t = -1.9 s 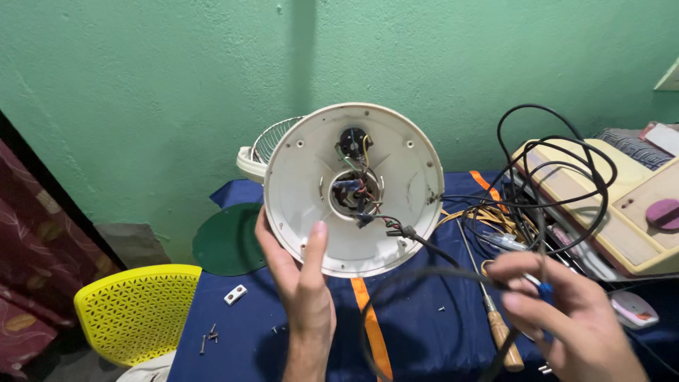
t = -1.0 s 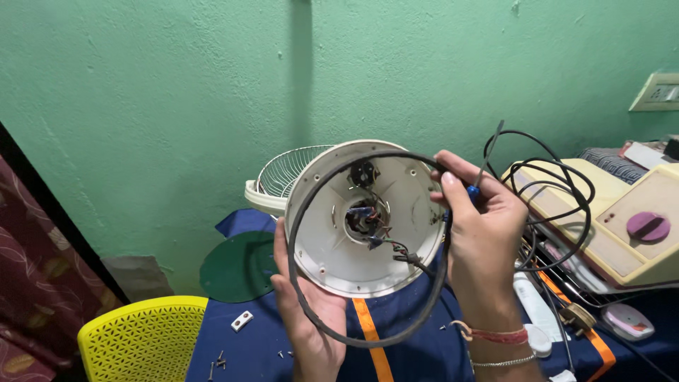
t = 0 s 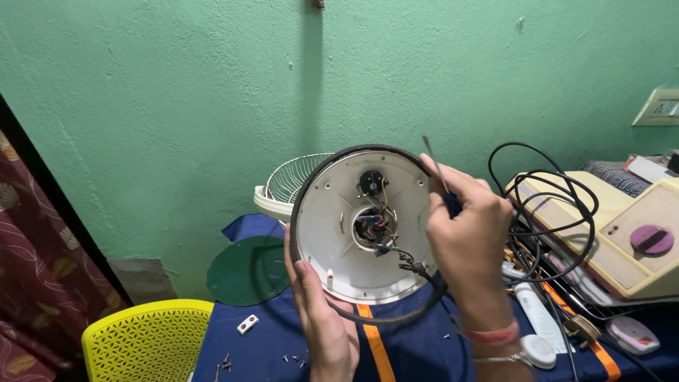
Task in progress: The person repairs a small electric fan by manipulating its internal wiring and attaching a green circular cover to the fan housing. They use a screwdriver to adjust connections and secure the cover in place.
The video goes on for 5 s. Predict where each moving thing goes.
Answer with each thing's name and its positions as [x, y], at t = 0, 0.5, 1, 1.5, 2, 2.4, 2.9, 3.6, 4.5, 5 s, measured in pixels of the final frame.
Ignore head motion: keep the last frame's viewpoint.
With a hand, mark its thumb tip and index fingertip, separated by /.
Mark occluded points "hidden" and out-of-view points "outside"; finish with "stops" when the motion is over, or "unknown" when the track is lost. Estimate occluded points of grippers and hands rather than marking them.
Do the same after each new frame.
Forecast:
black rubber rim ring: [369, 236] [389, 243] [384, 249] [390, 257] [378, 283] [363, 311] [359, 319] outside [408, 348] [409, 325]
small blue-handled screwdriver: [446, 189] [486, 192] [472, 200] [502, 250] [475, 291] [456, 317] [452, 319] outside [476, 304] [468, 300]
left hand: [298, 262]/[294, 225] [305, 260]/[290, 224] [315, 256]/[297, 226] [319, 247]/[312, 220] [317, 257]/[312, 246] [301, 290]/[294, 270] [298, 308]/[290, 285] outside/[374, 355] [450, 321]/[447, 310] [440, 306]/[454, 289]
right hand: [436, 192]/[430, 151] [458, 189]/[455, 160] [452, 200]/[446, 175] [472, 239]/[464, 219] [458, 281]/[453, 276] [437, 304]/[435, 297] [437, 308]/[432, 301] outside [447, 308]/[445, 293] [449, 305]/[440, 291]

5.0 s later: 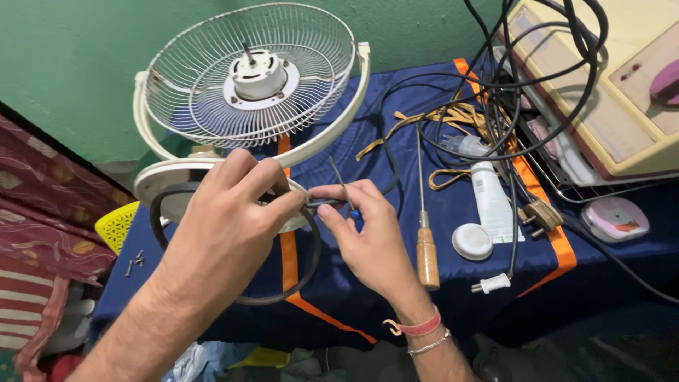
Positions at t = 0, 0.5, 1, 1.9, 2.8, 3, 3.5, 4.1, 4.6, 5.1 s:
black rubber rim ring: [236, 244] [237, 245] [235, 249] [245, 246] [254, 252] [252, 252] [245, 263] [219, 279] [214, 267] [217, 264]
small blue-handled screwdriver: [350, 204] [346, 202] [342, 206] [346, 207] [358, 206] [355, 233] [350, 224] [349, 227] [355, 230] [414, 219]
left hand: [278, 220]/[297, 199] [286, 222]/[295, 206] [295, 222]/[307, 196] [296, 211]/[297, 201] [294, 217]/[294, 197] [293, 217]/[290, 204] [295, 213]/[290, 203] [286, 218]/[275, 211] [283, 210]/[281, 199] [272, 215]/[271, 209]
right hand: [320, 212]/[313, 195] [311, 218]/[308, 192] [306, 216]/[314, 192] [305, 217]/[320, 201] [315, 212]/[335, 191] [316, 233]/[328, 215] [304, 220]/[311, 210] [300, 220]/[307, 213] [317, 232]/[325, 211] [412, 248]/[428, 222]

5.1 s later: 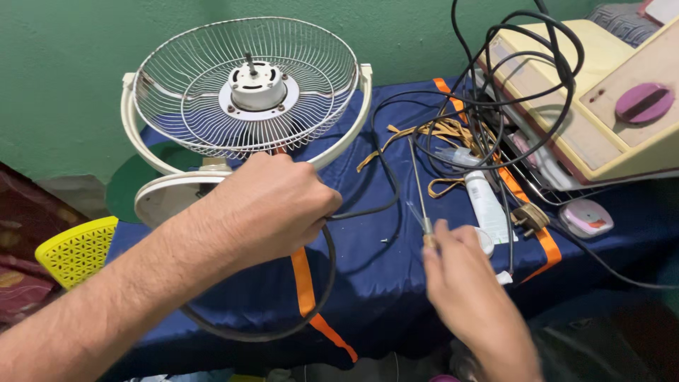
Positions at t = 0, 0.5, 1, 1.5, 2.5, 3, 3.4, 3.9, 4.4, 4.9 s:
black rubber rim ring: [253, 274] [250, 270] [253, 272] [249, 297] [236, 286] [229, 289] [239, 276] [241, 278] [274, 269] [286, 262]
small blue-handled screwdriver: [422, 224] [410, 230] stops
left hand: [307, 221]/[305, 215] [304, 219]/[299, 215] [298, 219]/[297, 212] [301, 225]/[296, 215] [304, 234]/[322, 223] [306, 233]/[318, 223] [310, 236]/[314, 221] [310, 225]/[308, 211] [316, 223]/[308, 213] [312, 221]/[317, 209]
right hand: [427, 250]/[437, 226] [408, 241]/[416, 227] [350, 243]/[348, 226] [325, 233]/[328, 226] [318, 235]/[319, 223] [317, 235]/[321, 221] [312, 234]/[306, 226] [318, 232]/[315, 212] [322, 226]/[322, 212] [331, 220]/[322, 208]

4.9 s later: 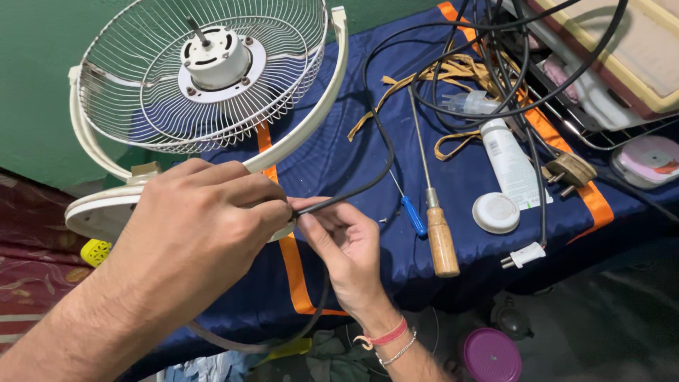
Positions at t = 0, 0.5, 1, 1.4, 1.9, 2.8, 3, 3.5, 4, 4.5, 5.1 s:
white electric fan with round base and wire guard: [202, 115] [202, 115] [202, 115] [202, 115] [210, 115] [214, 118] [216, 119] [213, 126] [201, 133] [200, 133] [192, 135]
black rubber rim ring: [249, 282] [256, 280] [252, 282] [252, 285] [240, 285] [211, 279] [212, 280] [183, 302] [163, 318] [165, 315] [134, 325]
left hand: [271, 231]/[276, 215] [259, 228]/[275, 214] [272, 231]/[267, 217] [266, 238]/[270, 211] [230, 233]/[206, 208] [195, 217]/[161, 201] [196, 208]/[166, 188] [199, 217]/[164, 201] [195, 228]/[170, 213] [116, 242]/[83, 218] [78, 244]/[42, 224]
right hand: [306, 219]/[296, 204] [305, 222]/[298, 203] [292, 224]/[293, 208] [291, 228]/[291, 211] [293, 226]/[292, 211] [296, 227]/[298, 207] [296, 227]/[297, 206] [344, 246]/[346, 224] [318, 251]/[323, 233] [230, 229]/[222, 199] [169, 228]/[151, 202]

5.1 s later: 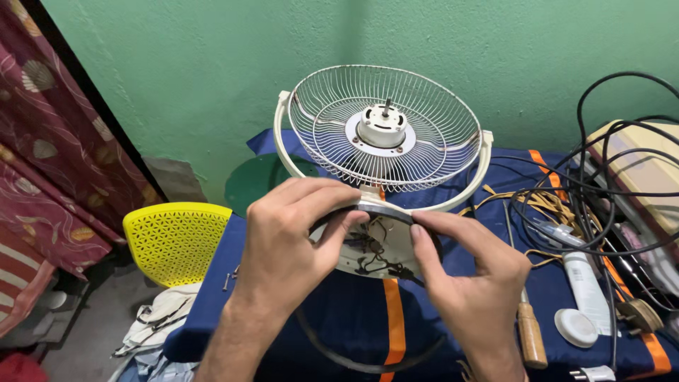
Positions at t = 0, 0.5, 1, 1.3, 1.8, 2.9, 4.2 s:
white electric fan with round base and wire guard: [378, 168] [365, 168] [364, 168] [363, 167] [364, 168] [357, 169] [368, 169]
black rubber rim ring: [371, 286] [361, 287] [354, 278] [358, 275] [361, 275] [346, 279] [351, 276]
left hand: [361, 214]/[356, 192] [322, 231]/[308, 218] [322, 210]/[311, 193] [350, 213]/[334, 201] [348, 222]/[328, 213] [305, 211]/[302, 189] [293, 239]/[299, 216]
right hand: [415, 228]/[420, 207] [379, 219]/[384, 198] [372, 215]/[381, 197] [374, 214]/[383, 199] [375, 217]/[385, 199] [361, 204]/[360, 183] [404, 256]/[411, 235]

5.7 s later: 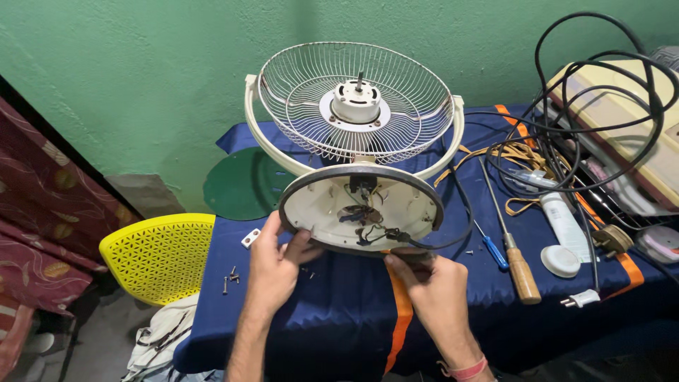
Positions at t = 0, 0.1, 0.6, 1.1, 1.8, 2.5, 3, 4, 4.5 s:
white electric fan with round base and wire guard: [356, 149] [356, 149] [371, 157] [374, 147] [369, 148] [372, 148] [371, 150] [372, 153] [381, 147]
black rubber rim ring: [361, 210] [361, 210] [379, 179] [382, 159] [373, 160] [375, 161] [374, 163] [383, 166] [404, 161]
left hand: [308, 230]/[306, 211] [306, 228]/[304, 212] [313, 215]/[313, 202] [370, 236]/[345, 204] [369, 240]/[344, 205] [372, 240]/[348, 202] [372, 241]/[343, 203] [368, 241]/[351, 212] [375, 246]/[349, 209]
right hand: [390, 261]/[394, 252] [391, 258]/[397, 250] [414, 239]/[421, 238] [431, 222]/[446, 214] [468, 208]/[477, 185] [466, 200]/[477, 182] [482, 191]/[476, 183] [480, 177]/[484, 165] [293, 304]/[284, 285]

